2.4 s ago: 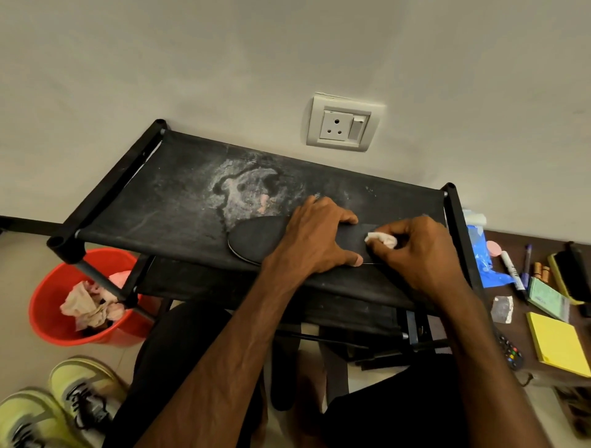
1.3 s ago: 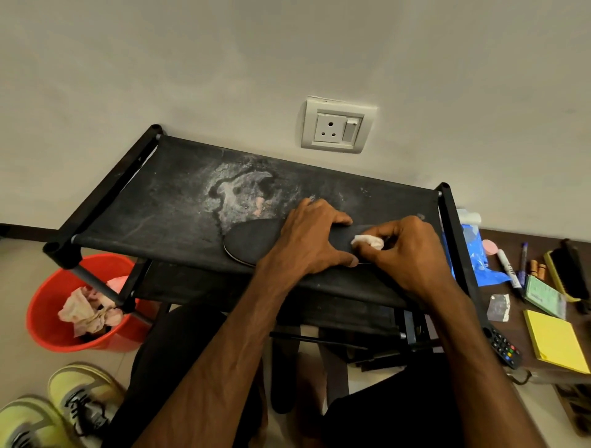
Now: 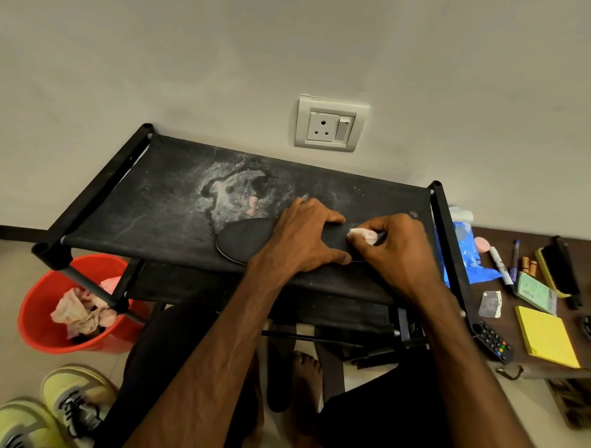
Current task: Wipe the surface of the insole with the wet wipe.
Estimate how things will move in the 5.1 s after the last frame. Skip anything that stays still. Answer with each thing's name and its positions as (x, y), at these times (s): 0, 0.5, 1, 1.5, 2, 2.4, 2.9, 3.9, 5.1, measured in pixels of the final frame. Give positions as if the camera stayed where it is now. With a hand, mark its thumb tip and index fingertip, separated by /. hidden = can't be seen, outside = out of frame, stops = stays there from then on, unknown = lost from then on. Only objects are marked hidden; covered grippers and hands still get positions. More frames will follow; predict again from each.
crumpled white wet wipe: (364, 236) (395, 232) (396, 233) (373, 225) (391, 248) (384, 254) (391, 255) (390, 255) (392, 246)
right hand: (352, 230)/(354, 235) (383, 227)/(384, 231) (386, 227)/(387, 225) (363, 220)/(363, 222) (380, 244)/(382, 248) (373, 250)/(374, 253) (380, 251)/(381, 253) (381, 248)/(382, 250) (382, 240)/(384, 242)

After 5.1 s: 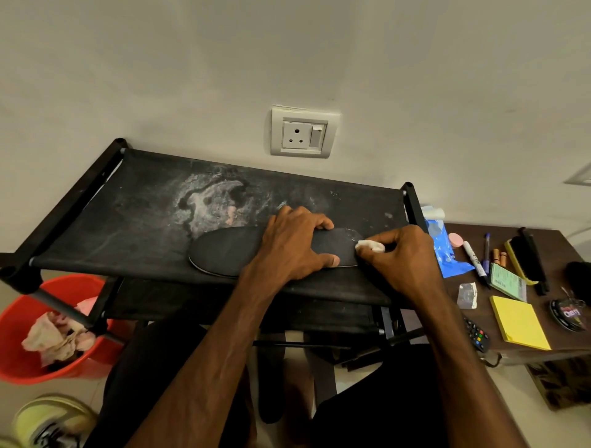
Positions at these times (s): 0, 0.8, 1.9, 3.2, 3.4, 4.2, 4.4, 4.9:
crumpled white wet wipe: (370, 247) (360, 225) (342, 232) (367, 247) (369, 250) (369, 239) (360, 259) (382, 241)
left hand: (340, 257)/(332, 222) (342, 260)/(332, 224) (340, 258)/(333, 221) (341, 257)/(331, 223) (340, 255)/(331, 221) (340, 257)/(330, 223) (341, 256)/(332, 221) (328, 265)/(318, 221)
right hand: (360, 242)/(362, 243) (352, 222)/(354, 222) (335, 230)/(331, 233) (357, 244)/(359, 247) (357, 249)/(360, 250) (360, 234)/(362, 238) (346, 257)/(348, 256) (374, 235)/(372, 232)

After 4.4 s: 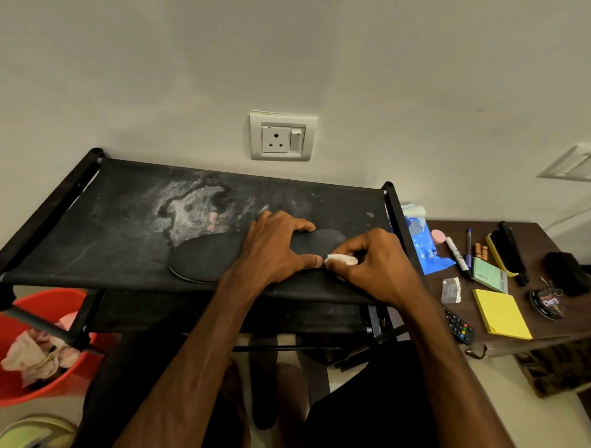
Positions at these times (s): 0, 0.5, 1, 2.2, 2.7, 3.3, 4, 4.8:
black shoe insole: (259, 256) (260, 253) (260, 254) (261, 255) (262, 254) (264, 254) (280, 252) (283, 252)
crumpled white wet wipe: (342, 260) (363, 241) (333, 263) (327, 243) (322, 230) (337, 241) (347, 244) (307, 251)
left hand: (323, 258)/(313, 224) (310, 268)/(300, 224) (303, 269)/(292, 225) (304, 272)/(292, 227) (303, 271)/(292, 225) (302, 270)/(290, 224) (286, 273)/(274, 233) (286, 273)/(273, 234)
right hand: (329, 259)/(330, 258) (354, 236)/(353, 233) (324, 260)/(322, 261) (319, 241)/(318, 241) (315, 228)/(312, 231) (330, 239)/(327, 237) (337, 240)/(341, 239) (298, 248)/(300, 250)

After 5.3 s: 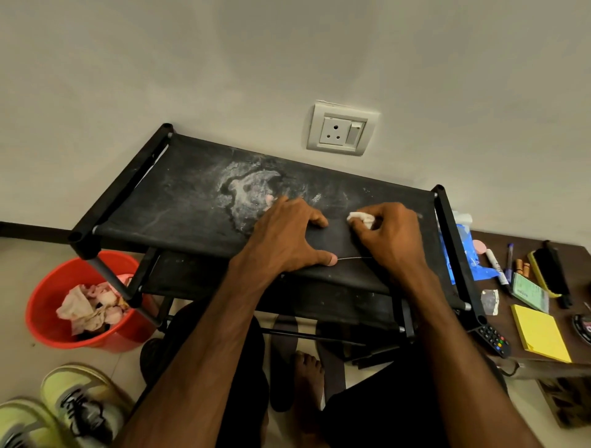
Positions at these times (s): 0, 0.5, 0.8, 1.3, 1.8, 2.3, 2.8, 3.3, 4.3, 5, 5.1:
crumpled white wet wipe: (362, 219) (369, 219) (338, 227) (327, 238) (335, 255) (340, 224) (323, 212) (302, 213) (314, 235) (337, 242) (310, 252)
left hand: (338, 261)/(326, 221) (328, 255)/(316, 215) (313, 251)/(305, 219) (312, 254)/(304, 222) (315, 255)/(305, 224) (317, 258)/(306, 224) (312, 258)/(280, 198) (312, 258)/(279, 192) (313, 258)/(284, 208) (301, 256)/(281, 204) (299, 253)/(281, 205)
right hand: (351, 216)/(352, 214) (364, 221)/(357, 215) (337, 228)/(329, 228) (327, 242)/(320, 242) (329, 255)/(322, 255) (336, 225)/(331, 222) (316, 213)/(315, 217) (302, 217)/(295, 220) (309, 235)/(303, 231) (330, 245)/(325, 243) (306, 255)/(299, 255)

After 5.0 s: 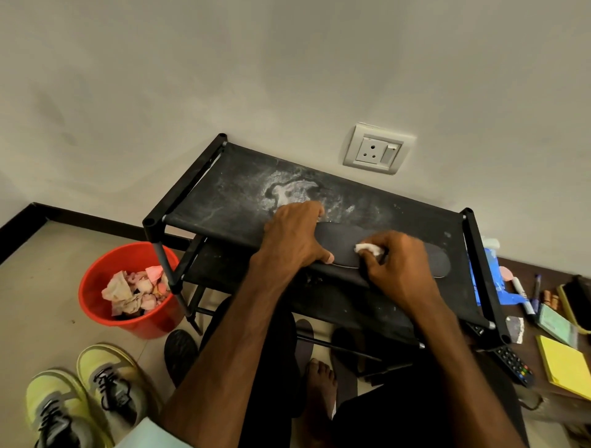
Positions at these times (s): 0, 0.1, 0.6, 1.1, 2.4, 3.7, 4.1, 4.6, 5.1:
black shoe insole: (365, 248) (365, 246) (369, 247) (368, 247) (364, 249) (371, 243) (365, 245) (375, 236) (337, 231)
crumpled white wet wipe: (369, 249) (345, 256) (341, 243) (349, 220) (317, 230) (430, 240) (416, 251) (427, 241) (406, 260)
left hand: (336, 258)/(321, 211) (335, 256)/(320, 211) (315, 250)/(317, 210) (317, 254)/(314, 212) (303, 249)/(310, 230) (308, 246)/(309, 231) (308, 250)/(320, 224) (337, 242)/(333, 216) (324, 268)/(319, 261)
right hand: (363, 252)/(358, 249) (341, 258)/(334, 258) (332, 242)/(332, 243) (343, 219)/(344, 223) (311, 234)/(303, 227) (420, 238)/(417, 238) (407, 255)/(407, 248) (415, 239)/(414, 232) (390, 257)/(386, 243)

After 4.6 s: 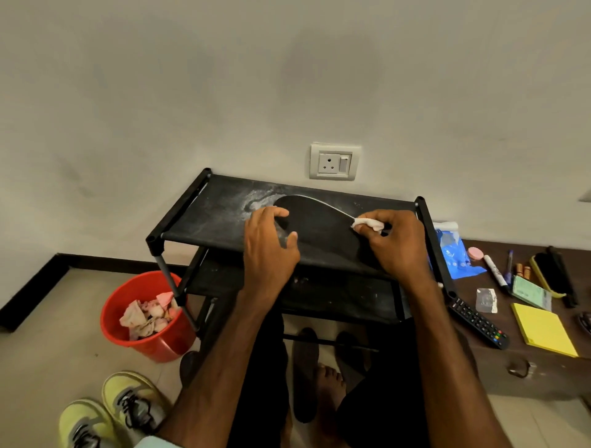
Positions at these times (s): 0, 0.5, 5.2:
black shoe insole: (328, 227) (276, 219) (133, 335)
crumpled white wet wipe: (368, 224) (330, 233) (182, 349)
left hand: (296, 236)/(289, 215) (271, 248)/(270, 245) (92, 323)/(95, 318)
right hand: (358, 224)/(358, 219) (316, 232)/(316, 224) (168, 365)/(172, 351)

